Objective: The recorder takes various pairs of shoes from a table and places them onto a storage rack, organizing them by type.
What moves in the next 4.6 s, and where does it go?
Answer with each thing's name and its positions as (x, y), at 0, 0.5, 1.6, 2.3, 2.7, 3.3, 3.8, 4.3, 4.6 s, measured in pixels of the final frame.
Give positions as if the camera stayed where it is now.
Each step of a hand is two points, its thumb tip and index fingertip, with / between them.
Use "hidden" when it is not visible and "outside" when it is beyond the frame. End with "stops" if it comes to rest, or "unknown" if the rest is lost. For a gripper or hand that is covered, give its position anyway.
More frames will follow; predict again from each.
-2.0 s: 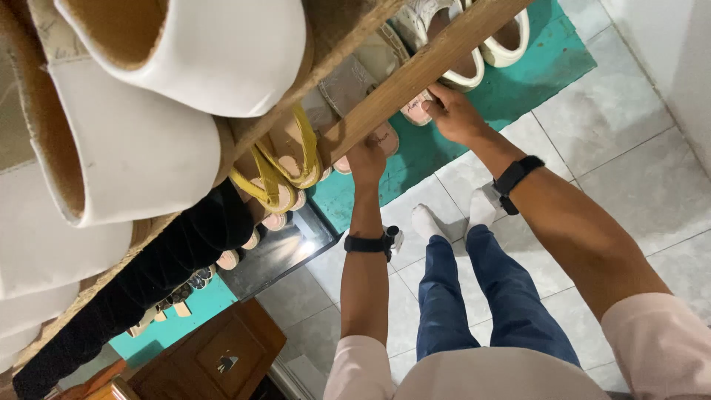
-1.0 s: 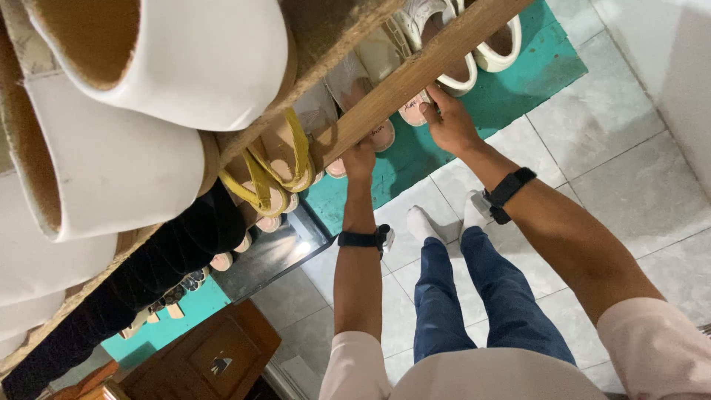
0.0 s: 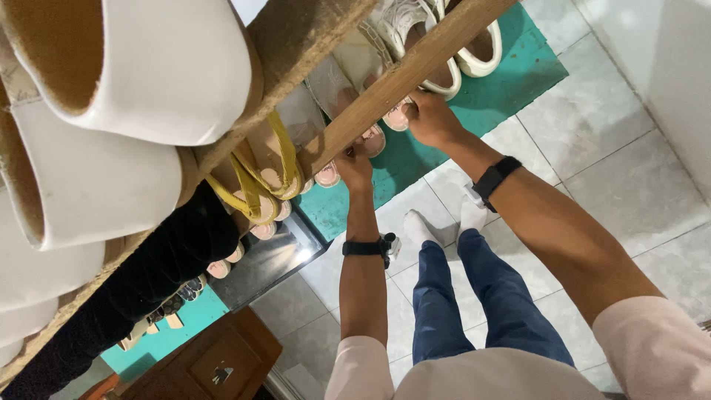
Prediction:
pink slide sandal: (348, 108) (345, 108) (341, 157) hidden hidden hidden hidden hidden hidden
pink slide sandal: (375, 80) (373, 82) (370, 137) hidden hidden hidden hidden hidden hidden
left hand: (358, 136)/(357, 135) (366, 140)/(345, 135) outside/(287, 391) outside outside outside outside outside outside
right hand: (405, 106)/(398, 90) (404, 115)/(408, 81) (428, 227)/(420, 214) outside outside outside outside outside outside

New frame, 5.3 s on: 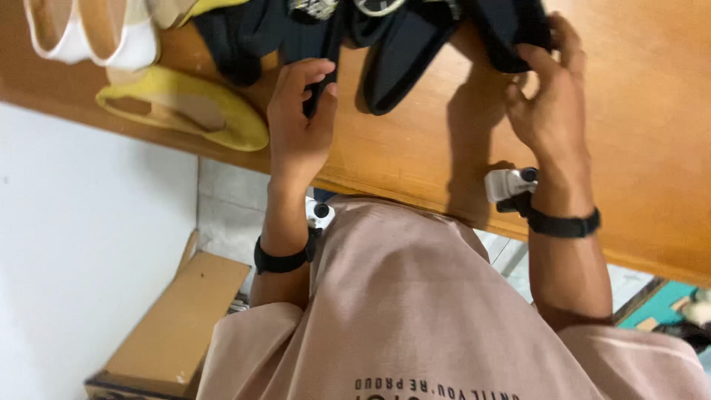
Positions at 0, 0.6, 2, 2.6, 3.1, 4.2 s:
black loafer with patterned toe: (511, 31) (586, 73) (553, 69) (553, 69) (553, 69) (572, 79)
black loafer with patterned toe: (311, 44) (311, 44) (379, 101) (640, 119) (658, 131) (666, 121)
black loafer with patterned toe: (409, 53) (424, 28) (450, 51) (450, 51) (459, 64) (519, 70)
left hand: (333, 83)/(331, 64) (379, 131)/(382, 101) (353, 254)/(363, 244) (497, 238)/(521, 227) (424, 136)/(418, 101) (488, 149)/(480, 102)
right hand: (525, 85)/(527, 46) (534, 148)/(549, 151) (359, 273)/(364, 222) (548, 236)/(572, 233) (619, 221)/(645, 199) (527, 187)/(536, 169)

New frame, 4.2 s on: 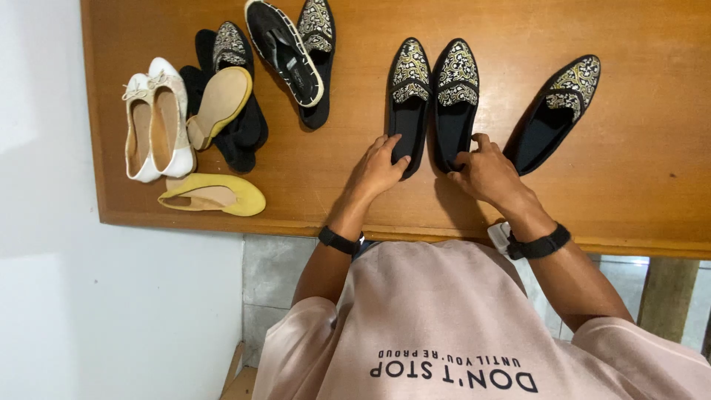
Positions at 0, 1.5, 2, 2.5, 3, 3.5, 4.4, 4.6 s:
black espadrille mule: (284, 52) (284, 52) (284, 52) (297, 63) (331, 107) (324, 112) (455, 247) (508, 334)
black loafer with patterned toe: (317, 56) (331, 54) (372, 86) stops
left hand: (407, 158)/(394, 132) (366, 92)/(351, 74) (324, 107)/(305, 91) (330, 122)/(283, 93) (334, 116)/(311, 109) (306, 120)/(301, 113) (430, 239)/(435, 235) (487, 317)/(487, 310)
right hand: (453, 179)/(456, 166) (452, 149)/(461, 133) (457, 154)/(465, 139) (460, 155)/(466, 140) (439, 134)/(444, 116) (340, 150)/(343, 130) (477, 286)/(502, 251) (527, 371)/(564, 350)

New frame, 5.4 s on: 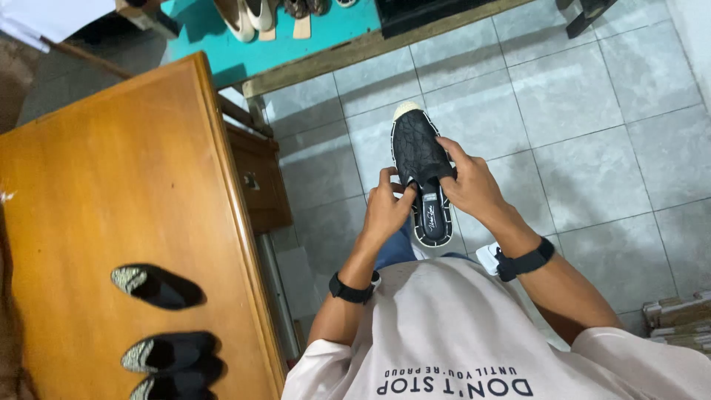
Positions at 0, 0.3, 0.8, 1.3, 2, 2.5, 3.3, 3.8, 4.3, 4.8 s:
black espadrille mule: (421, 172) (402, 93) (321, 28) (257, 25) (219, 28) (219, 49) (191, 34) (190, 33) (188, 30) (193, 26)
left hand: (412, 184)/(398, 170) (392, 114)/(386, 104) (321, 58)/(317, 53) (256, 45)/(249, 45) (236, 51)/(227, 50) (250, 75)/(238, 76) (230, 72)/(231, 74) (230, 57)/(214, 59) (224, 46)/(198, 51) (225, 44)/(195, 45)
right hand: (448, 178)/(439, 137) (421, 104)/(421, 67) (346, 47)/(346, 12) (293, 42)/(292, 38) (262, 44)/(261, 38) (256, 62)/(255, 61) (228, 57)/(231, 50) (219, 46)/(224, 48) (238, 38)/(224, 34) (240, 42)/(225, 36)

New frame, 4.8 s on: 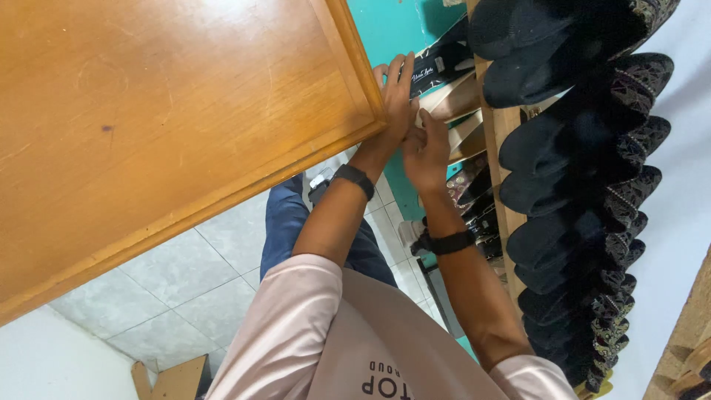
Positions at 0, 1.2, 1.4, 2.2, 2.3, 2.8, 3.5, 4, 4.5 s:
black espadrille mule: (441, 64) (423, 80) stops
left hand: (414, 104)/(411, 53) (379, 170)/(375, 140) (340, 217)/(334, 195) outside outside outside outside outside outside
right hand: (414, 138)/(424, 112) (400, 173)/(407, 151) (410, 180)/(408, 167) (42, 348)/(28, 346) outside outside outside outside outside

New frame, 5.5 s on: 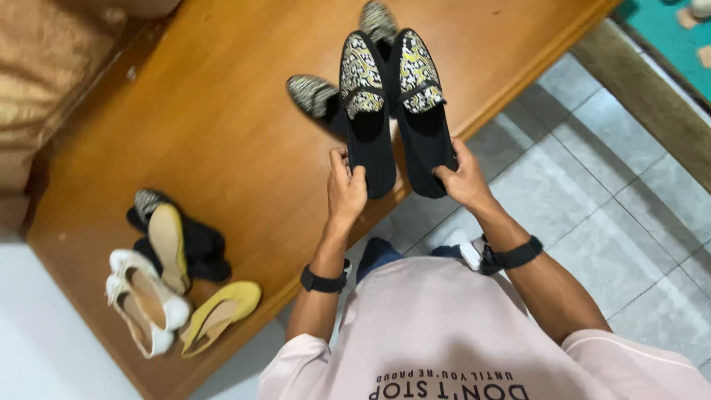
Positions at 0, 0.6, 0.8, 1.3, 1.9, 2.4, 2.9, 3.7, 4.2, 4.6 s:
black loafer with patterned toe: (423, 111) (652, 156) outside outside outside outside outside outside outside outside
black loafer with patterned toe: (367, 113) (600, 118) (666, 122) outside outside outside outside outside outside outside
left hand: (358, 164)/(350, 151) (593, 158)/(600, 136) (662, 156)/(668, 135) outside outside outside outside outside outside outside
right hand: (437, 169)/(439, 142) (681, 224)/(700, 196) outside outside outside outside outside outside outside outside

